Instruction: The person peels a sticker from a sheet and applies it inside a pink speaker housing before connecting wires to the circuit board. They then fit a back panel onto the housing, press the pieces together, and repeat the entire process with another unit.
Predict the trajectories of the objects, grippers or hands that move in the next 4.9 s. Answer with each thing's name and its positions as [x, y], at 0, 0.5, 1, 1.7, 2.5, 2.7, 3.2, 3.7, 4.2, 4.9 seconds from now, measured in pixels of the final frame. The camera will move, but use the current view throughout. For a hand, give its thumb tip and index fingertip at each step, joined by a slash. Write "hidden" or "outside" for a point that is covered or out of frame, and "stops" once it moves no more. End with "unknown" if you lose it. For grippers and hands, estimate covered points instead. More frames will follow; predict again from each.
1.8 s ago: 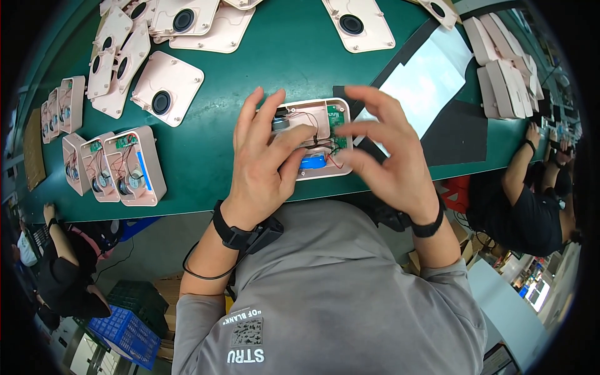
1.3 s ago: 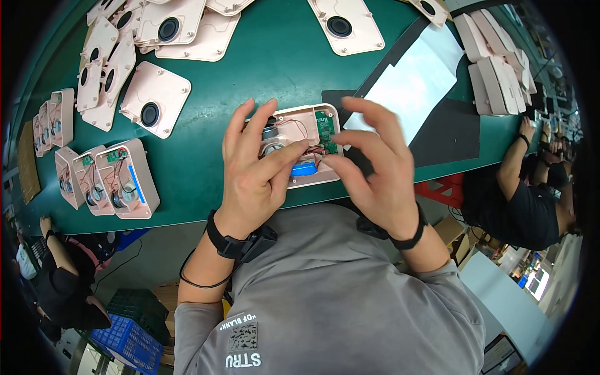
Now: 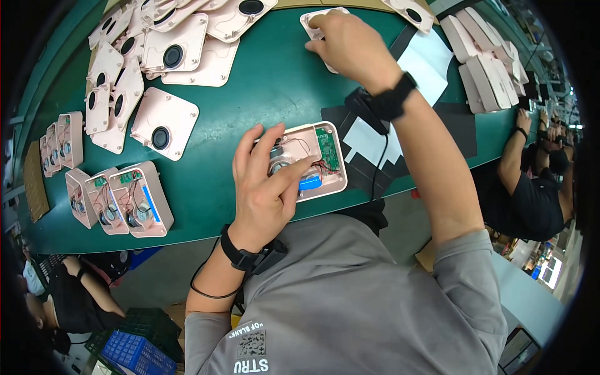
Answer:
pink speaker housing with electronics: [305, 164] [312, 170] [305, 170] [305, 170] [306, 166] [307, 167] [300, 167] [450, 152] [491, 123] [495, 126]
pink back panel: [328, 37] [398, 84] [351, 219] [296, 153] [300, 148] [308, 155] [326, 160] [462, 154] [496, 122] [501, 125]
pink speaker housing with electronics: [142, 199] [142, 199] [142, 199] [142, 199] [142, 199] [142, 199] [142, 199] [142, 199] [140, 197] [241, 177]
left hand: [290, 172]/[307, 160] [304, 179]/[299, 137] [313, 239]/[299, 203] [260, 181]/[261, 195] [263, 164]/[251, 155] [327, 204]/[312, 146] [313, 212]/[300, 152] [328, 205]/[319, 151] [172, 201]/[153, 196] [240, 219]/[237, 212]
right hand: [312, 40]/[319, 34] [433, 65]/[420, 70] [367, 216]/[359, 216] [340, 160]/[333, 144] [333, 144]/[333, 127] [327, 142]/[335, 129] [304, 162]/[324, 154] [474, 162]/[459, 164] [498, 138]/[486, 138] [399, 164]/[401, 158]

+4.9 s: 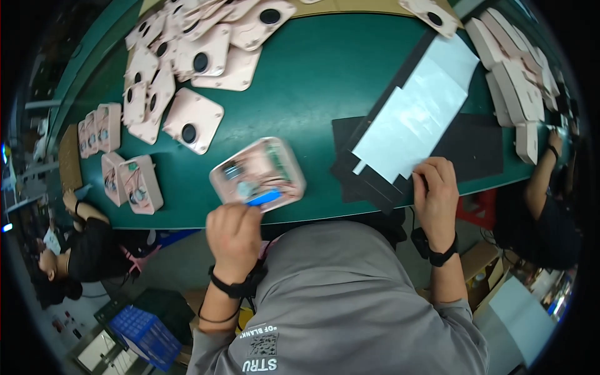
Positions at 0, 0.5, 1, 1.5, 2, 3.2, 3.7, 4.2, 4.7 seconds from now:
pink speaker housing with electronics: [258, 176] [302, 159] [301, 158] [303, 159] [295, 156] [285, 166] stops
small black sticker strip: hidden [412, 174] [418, 172] [393, 156] [336, 182] [293, 172] [297, 166] [298, 174] [298, 173]
left hand: [254, 215]/[251, 208] [299, 182]/[293, 151] [306, 178]/[295, 165] [327, 176]/[309, 167] [312, 179]/[305, 174] [295, 185]/[290, 180] stops
right hand: [417, 175]/[419, 169] [417, 178]/[419, 167] [423, 178]/[424, 177] [404, 152]/[403, 155] [349, 176]/[347, 177] [303, 175]/[295, 159] [309, 169]/[304, 158] [310, 175]/[300, 168] [310, 173]/[300, 165]

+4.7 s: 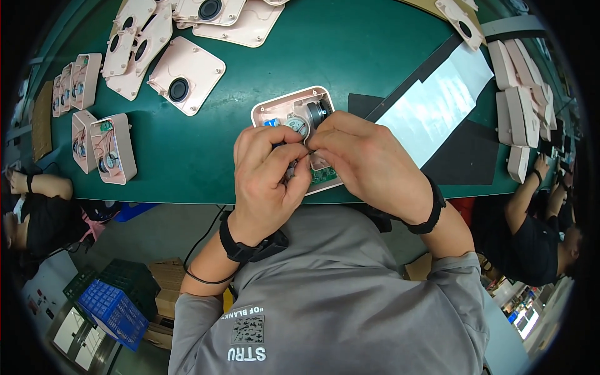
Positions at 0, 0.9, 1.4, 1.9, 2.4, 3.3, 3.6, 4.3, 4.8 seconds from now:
pink speaker housing with electronics: [297, 142] [299, 142] [300, 142] [297, 142] [298, 143] [300, 141] [309, 144] [312, 134] [312, 135]
small black sticker strip: [310, 151] [313, 155] [316, 159] [308, 157] [311, 163] [307, 155] [329, 134] stops
left hand: [304, 162]/[303, 153] [306, 162]/[304, 156] [308, 168]/[307, 160] [301, 161]/[303, 153] [298, 167]/[306, 160] [303, 173]/[298, 154] [302, 177]/[287, 96] [311, 153]/[293, 93] [307, 147]/[305, 102]
right hand: [325, 154]/[316, 143] [325, 157]/[316, 150] [326, 159]/[321, 152] [325, 158]/[320, 150] [327, 166]/[322, 157] [354, 157]/[352, 149] [358, 132]/[359, 122] [330, 166]/[329, 154] [334, 160]/[334, 147]

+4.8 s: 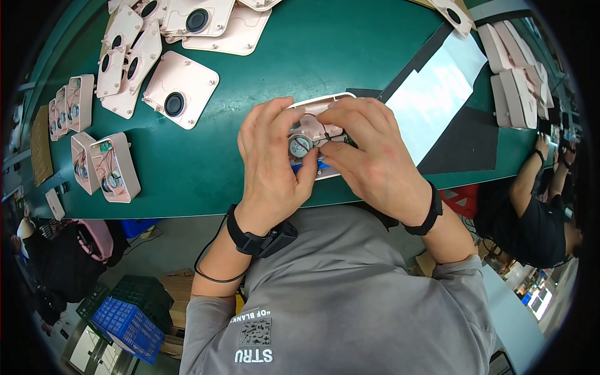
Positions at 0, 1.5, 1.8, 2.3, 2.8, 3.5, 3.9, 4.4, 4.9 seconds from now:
left hand: [307, 150]/[301, 106] [307, 150]/[329, 136] [308, 149]/[330, 136] [306, 149]/[327, 134] [308, 149]/[319, 140] [308, 150]/[309, 134] [307, 145]/[298, 117] [308, 147]/[295, 115] [271, 137]/[238, 104]
right hand: [335, 160]/[333, 148] [374, 167]/[370, 156] [348, 153]/[350, 146] [346, 165]/[333, 150] [345, 163]/[336, 148] [340, 153]/[343, 149] [330, 137]/[338, 124] [336, 146]/[332, 132] [342, 136]/[336, 124]

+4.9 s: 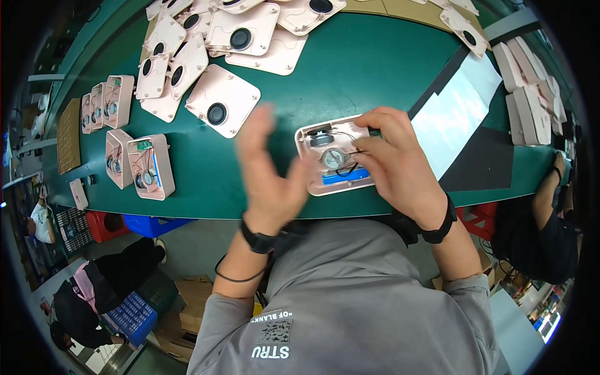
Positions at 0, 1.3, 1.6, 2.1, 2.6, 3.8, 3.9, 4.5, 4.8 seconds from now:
pink speaker housing with electronics: [337, 155] [341, 161] [341, 161] [341, 161] [344, 157] [346, 163] [347, 163] [480, 174] [532, 179]
pink back panel: [223, 100] [358, 203] [348, 163] [329, 123] [335, 129] [344, 163] [345, 163] [493, 178] [537, 180]
left hand: [303, 152]/[276, 119] [312, 243]/[300, 225] [306, 205]/[300, 199] [298, 167]/[297, 179] [299, 168]/[293, 173] [356, 208]/[366, 150] [356, 207]/[365, 148] [314, 212]/[249, 131] [148, 172]/[113, 178]
right hand: [367, 153]/[363, 142] [402, 215]/[391, 207] [398, 180]/[392, 167] [384, 149]/[381, 129] [384, 145]/[385, 128] [366, 148]/[378, 158] [366, 146]/[378, 156] [489, 184]/[475, 184] [533, 186]/[519, 189]

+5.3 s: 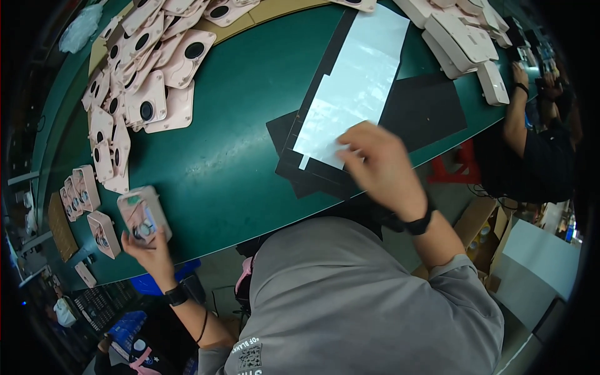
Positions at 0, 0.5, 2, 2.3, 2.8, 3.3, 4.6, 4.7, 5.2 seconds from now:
pink speaker housing with electronics: [144, 218] [239, 172] [251, 165] [254, 174] [252, 182] stops
small black sticker strip: hidden [315, 165] [277, 154] [294, 182] [253, 193] [256, 192] [259, 193] [262, 194] [265, 197]
left hand: [156, 227]/[123, 229] [248, 203]/[193, 166] [271, 186]/[253, 181] [273, 188]/[259, 184] [258, 200]/[253, 197] [260, 201]/[255, 197] [258, 199]/[253, 195] [259, 199]/[254, 195] [262, 204]/[256, 198]
right hand: [341, 155]/[342, 144] [321, 162]/[322, 157] [290, 145]/[287, 148] [303, 175]/[302, 176] [261, 187]/[258, 181] [258, 188]/[255, 182] [269, 192]/[261, 188] [267, 191]/[261, 186] [272, 191]/[268, 187]

